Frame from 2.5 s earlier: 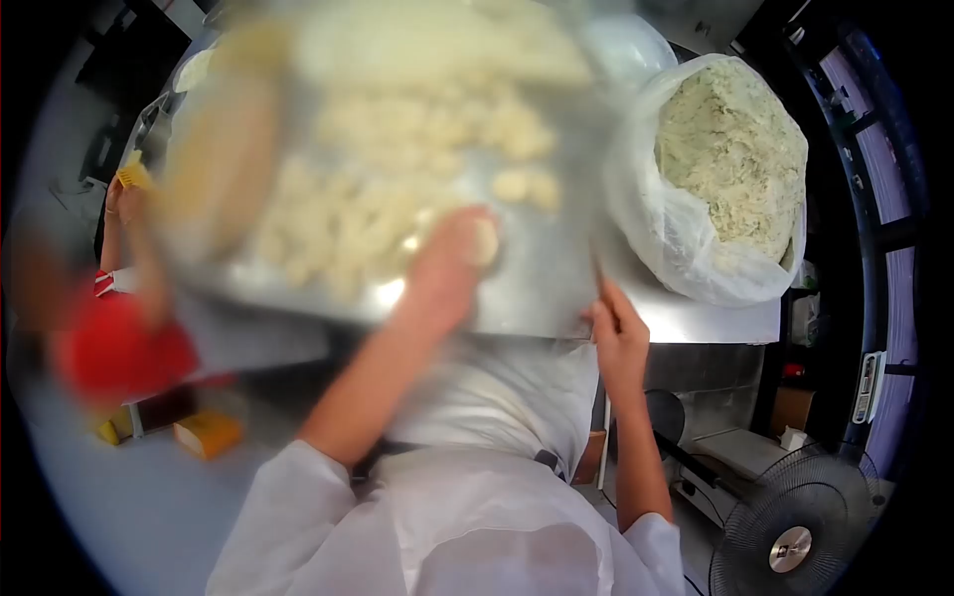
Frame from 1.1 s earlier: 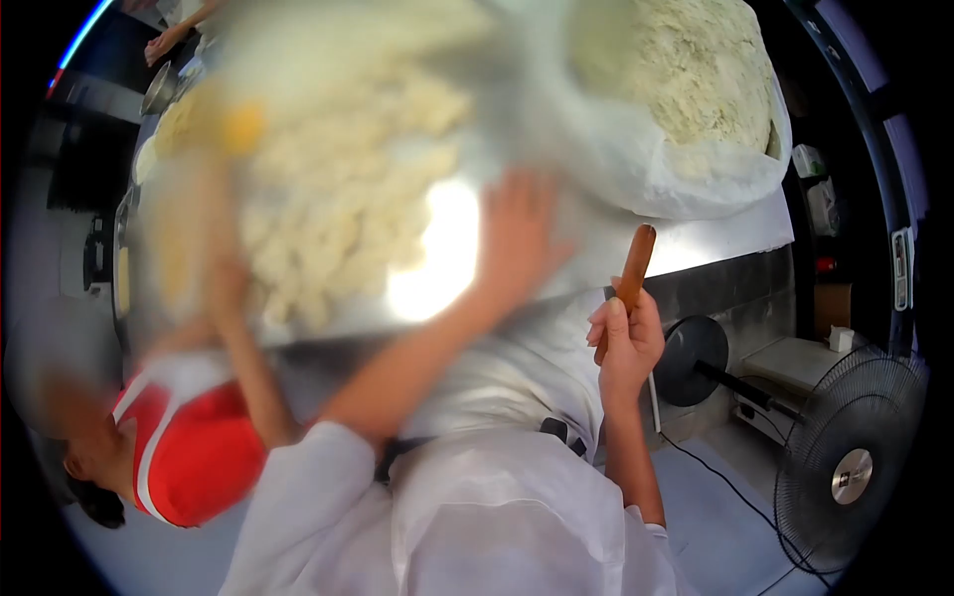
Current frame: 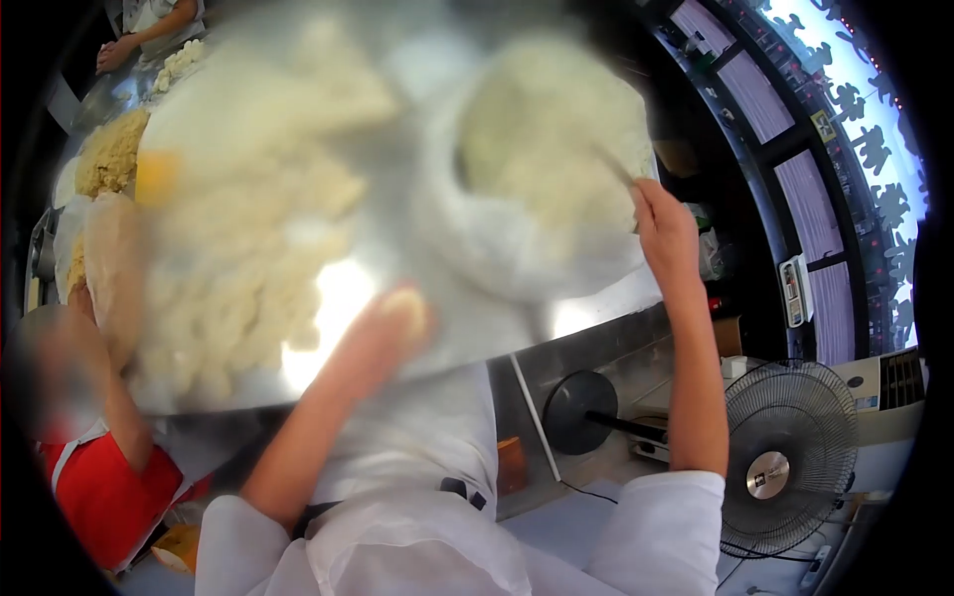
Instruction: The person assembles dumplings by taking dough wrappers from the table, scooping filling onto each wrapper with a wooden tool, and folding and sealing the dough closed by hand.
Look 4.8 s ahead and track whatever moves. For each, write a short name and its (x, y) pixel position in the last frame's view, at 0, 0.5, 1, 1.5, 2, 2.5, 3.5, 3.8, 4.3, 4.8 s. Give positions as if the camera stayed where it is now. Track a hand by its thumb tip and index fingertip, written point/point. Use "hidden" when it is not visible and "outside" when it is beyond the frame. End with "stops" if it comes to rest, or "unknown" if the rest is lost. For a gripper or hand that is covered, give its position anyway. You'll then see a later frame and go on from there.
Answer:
flat wooden filling spatula: (620, 173) (591, 152) (583, 192) (520, 260) (565, 227) (596, 148) (411, 326) (417, 358) (418, 272) (414, 276)
round dough wrapper: (405, 314) (399, 317) (398, 307) (438, 267) (412, 254) (418, 298) (377, 290) (339, 308) (224, 337) hidden
left hand: (404, 308)/(413, 290) (400, 311)/(411, 292) (405, 301)/(417, 279) (421, 250)/(450, 239) (406, 249)/(418, 226) (395, 279)/(423, 272) (348, 277)/(375, 263) (319, 300)/(335, 277) (205, 325)/(219, 308) (169, 273)/(160, 259)
right hand: (636, 193)/(639, 188) (601, 166)/(614, 171) (591, 205)/(606, 210) (532, 280)/(528, 258) (583, 272)/(577, 243) (605, 166)/(619, 173) (425, 360)/(407, 314) (423, 378)/(409, 341) (418, 301)/(412, 282) (414, 306)/(412, 289)

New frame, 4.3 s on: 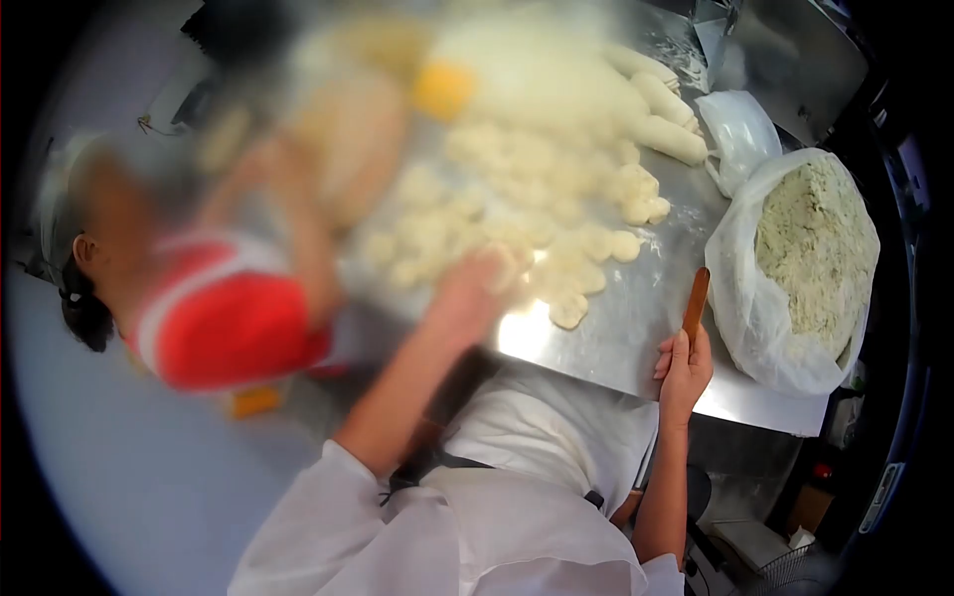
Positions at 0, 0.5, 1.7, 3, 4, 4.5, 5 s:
flat wooden filling spatula: (693, 310) (687, 311) (711, 350) (713, 383) (710, 406) (707, 406) (693, 401)
round dough wrapper: hidden hidden (648, 272) (664, 348) (660, 365) (653, 341) (649, 347)
left hand: (491, 249)/(508, 242) (448, 181)/(441, 164) (630, 282)/(638, 258) (689, 306)/(694, 267) (652, 375)/(651, 356) (654, 352)/(652, 308) (669, 359)/(656, 332)
right hand: (682, 334)/(682, 315) (676, 337)/(677, 321) (696, 375)/(696, 361) (697, 398)/(697, 384) (689, 428)/(692, 414) (689, 427)/(689, 415) (675, 426)/(676, 411)

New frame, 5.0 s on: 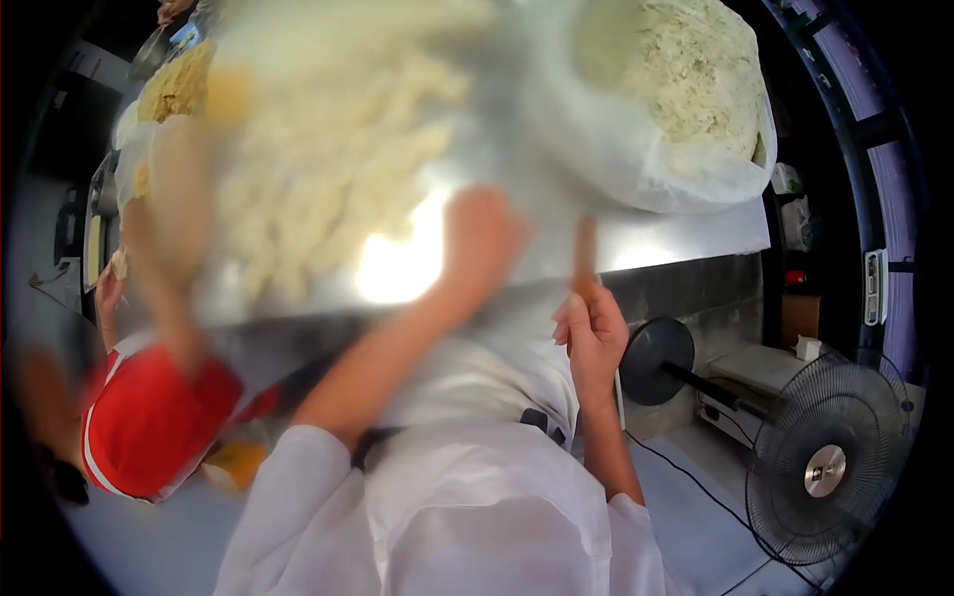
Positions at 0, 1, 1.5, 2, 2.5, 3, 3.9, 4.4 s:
flat wooden filling spatula: (583, 264) (599, 254) (674, 237) (757, 78) (714, 100) (738, 77) (722, 124) (644, 184)
round dough wrapper: (495, 228) (503, 241) (497, 233) (526, 256) (513, 227) (510, 240) (525, 244) (557, 174)
left hand: (535, 231)/(503, 209) (505, 178)/(502, 165) (495, 230)/(490, 219) (524, 234)/(543, 227) (501, 207)/(529, 201) (495, 216)/(526, 213) (518, 226)/(543, 217) (537, 151)/(566, 148)
right hand: (574, 299)/(568, 283) (589, 290)/(583, 273) (670, 275)/(670, 252) (765, 90)/(772, 99) (723, 111)/(739, 124) (746, 88)/(764, 101) (728, 138)/(746, 149) (654, 200)/(648, 200)

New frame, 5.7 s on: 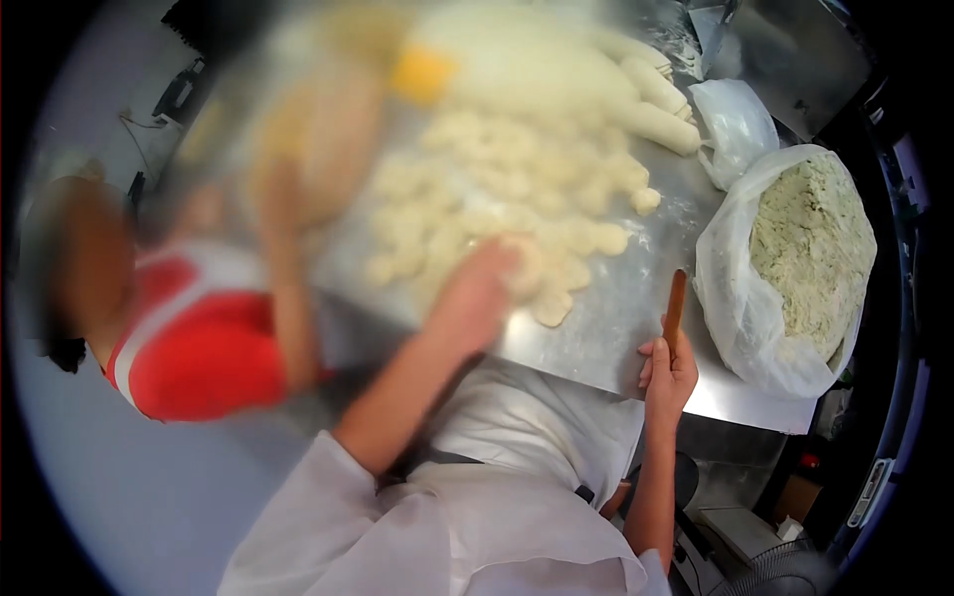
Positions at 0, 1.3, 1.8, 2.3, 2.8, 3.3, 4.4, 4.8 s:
flat wooden filling spatula: (672, 314) (696, 365) (702, 397) (715, 392) (844, 331) (853, 299) (837, 312) (827, 333)
round dough wrapper: hidden hidden hidden (646, 347) (656, 334) (658, 366) (669, 373) (682, 365)
left hand: (510, 249)/(527, 239) (638, 347)/(659, 326) (681, 367)/(691, 312) (643, 336)/(649, 295) (657, 338)/(661, 323) (665, 356)/(676, 347) (673, 363)/(687, 359) (690, 358)/(702, 351)
right hand: (663, 340)/(666, 317) (680, 383)/(681, 366) (681, 416)/(682, 400) (695, 413)/(695, 394) (844, 358)/(845, 352) (855, 311)/(860, 324) (839, 326)/(848, 336) (827, 344)/(834, 355)

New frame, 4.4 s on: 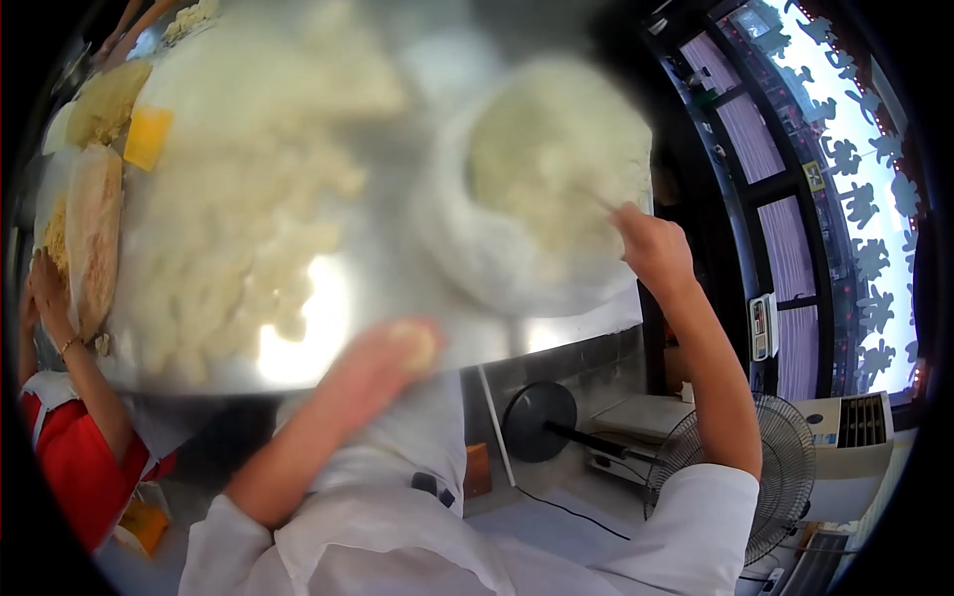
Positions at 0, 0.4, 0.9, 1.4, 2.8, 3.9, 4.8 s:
flat wooden filling spatula: (607, 207) (601, 232) (564, 288) (441, 344) (520, 293) (435, 304) (435, 329)
round dough wrapper: (413, 346) (421, 332) (458, 299) (408, 296) (413, 303) (326, 309) hidden
left hand: (409, 336)/(430, 323) (423, 324)/(441, 310) (435, 272)/(473, 272) (416, 297)/(424, 279) (405, 297)/(427, 285) (322, 299)/(337, 286) (320, 255)/(329, 223)
right hand: (615, 219)/(631, 225) (605, 242)/(620, 249) (570, 293)/(573, 324) (450, 386)/(451, 334) (531, 312)/(527, 331) (434, 339)/(432, 311) (437, 345)/(439, 321)

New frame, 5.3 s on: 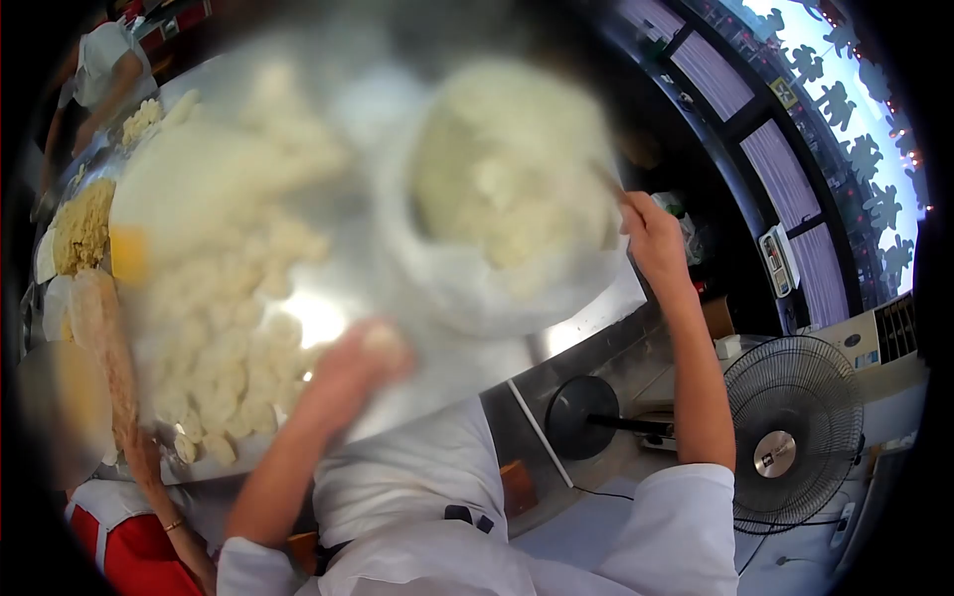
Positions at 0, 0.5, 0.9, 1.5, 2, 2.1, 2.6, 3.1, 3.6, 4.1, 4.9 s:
flat wooden filling spatula: (614, 186) (600, 218) (611, 273) (594, 194) (571, 196) (566, 203) (560, 232) (577, 222) (561, 235) (558, 292) (489, 351)
round dough wrapper: (383, 347) (399, 356) (405, 361) (413, 367) (390, 381) (396, 384) (389, 390) (403, 353) (479, 192) (470, 238) (408, 322)
left hand: (388, 346)/(390, 328) (379, 360)/(376, 327) (424, 318)/(405, 284) (406, 367)/(398, 359) (380, 372)/(387, 362) (382, 373)/(394, 362) (372, 377)/(393, 364) (394, 348)/(416, 325) (490, 196)/(496, 182) (482, 241)/(492, 227) (400, 313)/(410, 289)
right hand: (628, 206)/(627, 202) (602, 247)/(593, 237) (604, 301)/(595, 288) (609, 215)/(605, 209) (582, 211)/(596, 212) (580, 216)/(596, 217) (575, 239)/(588, 242) (591, 237)/(607, 239) (573, 245)/(585, 244) (556, 280)/(554, 309) (503, 387)/(495, 349)

